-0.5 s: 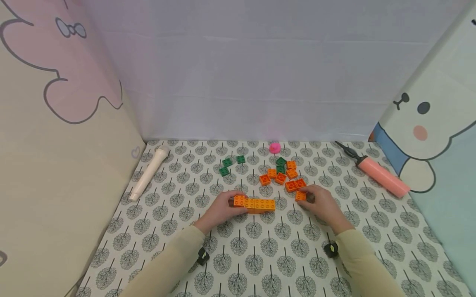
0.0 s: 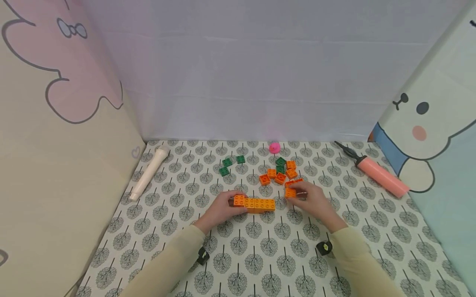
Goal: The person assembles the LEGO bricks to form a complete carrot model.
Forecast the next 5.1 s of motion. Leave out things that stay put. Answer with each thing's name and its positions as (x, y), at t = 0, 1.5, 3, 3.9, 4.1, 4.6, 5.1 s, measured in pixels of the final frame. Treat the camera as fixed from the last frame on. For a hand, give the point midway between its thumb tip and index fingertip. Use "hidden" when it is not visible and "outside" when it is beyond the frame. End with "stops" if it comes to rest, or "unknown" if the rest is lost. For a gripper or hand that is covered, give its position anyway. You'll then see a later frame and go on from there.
orange square LEGO brick: (291, 193) (271, 201) stops
right hand: (286, 194) (266, 203) (265, 198) (265, 198) (265, 198) (264, 199) (262, 202)

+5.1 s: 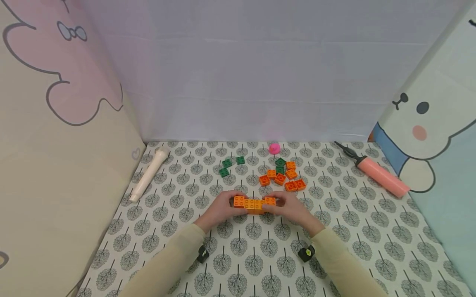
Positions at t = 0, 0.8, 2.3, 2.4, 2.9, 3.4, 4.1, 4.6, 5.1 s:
orange square LEGO brick: (291, 186) (291, 186) (269, 185) (266, 188) (253, 196) (250, 200) stops
right hand: (262, 202) (286, 186) (265, 186) (261, 189) (251, 198) (247, 202) (245, 205) stops

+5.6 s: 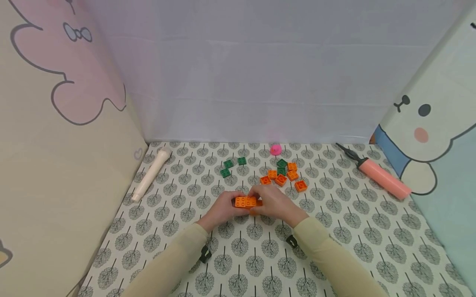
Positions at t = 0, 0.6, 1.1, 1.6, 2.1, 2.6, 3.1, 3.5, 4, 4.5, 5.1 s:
orange square LEGO brick: (300, 186) (300, 186) (300, 186) (300, 186) (300, 186) (300, 186) (301, 185) (300, 185) (292, 184) (278, 188) (265, 196)
right hand: (247, 206) (249, 208) (249, 208) (248, 208) (250, 199) (289, 180) (294, 185) (293, 185) (286, 187) (272, 189) (260, 198)

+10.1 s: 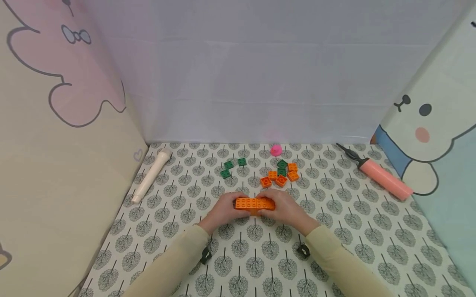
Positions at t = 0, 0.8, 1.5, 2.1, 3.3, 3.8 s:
right hand: (256, 206) (255, 206) (283, 176) (290, 175) (291, 179) (284, 182)

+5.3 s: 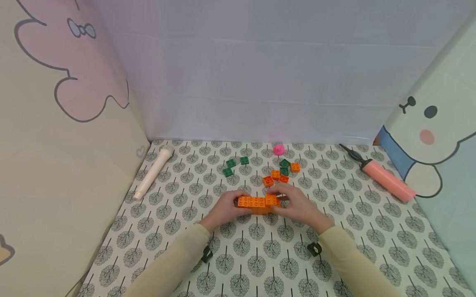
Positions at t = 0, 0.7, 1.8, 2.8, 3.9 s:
orange LEGO carrot assembly: (259, 206) (259, 206) (259, 205) (259, 205) (270, 208)
orange square LEGO brick: (254, 202) (254, 202) (254, 202) (253, 202) (265, 205)
orange square LEGO brick: (263, 202) (262, 202) (262, 203) (262, 203) (274, 206)
orange square LEGO brick: (271, 200) (271, 200) (270, 201) (270, 201) (283, 204)
left hand: (251, 206) (251, 206) (251, 206) (260, 181) (269, 183)
right hand: (268, 201) (267, 203) (266, 203) (264, 204) (276, 206)

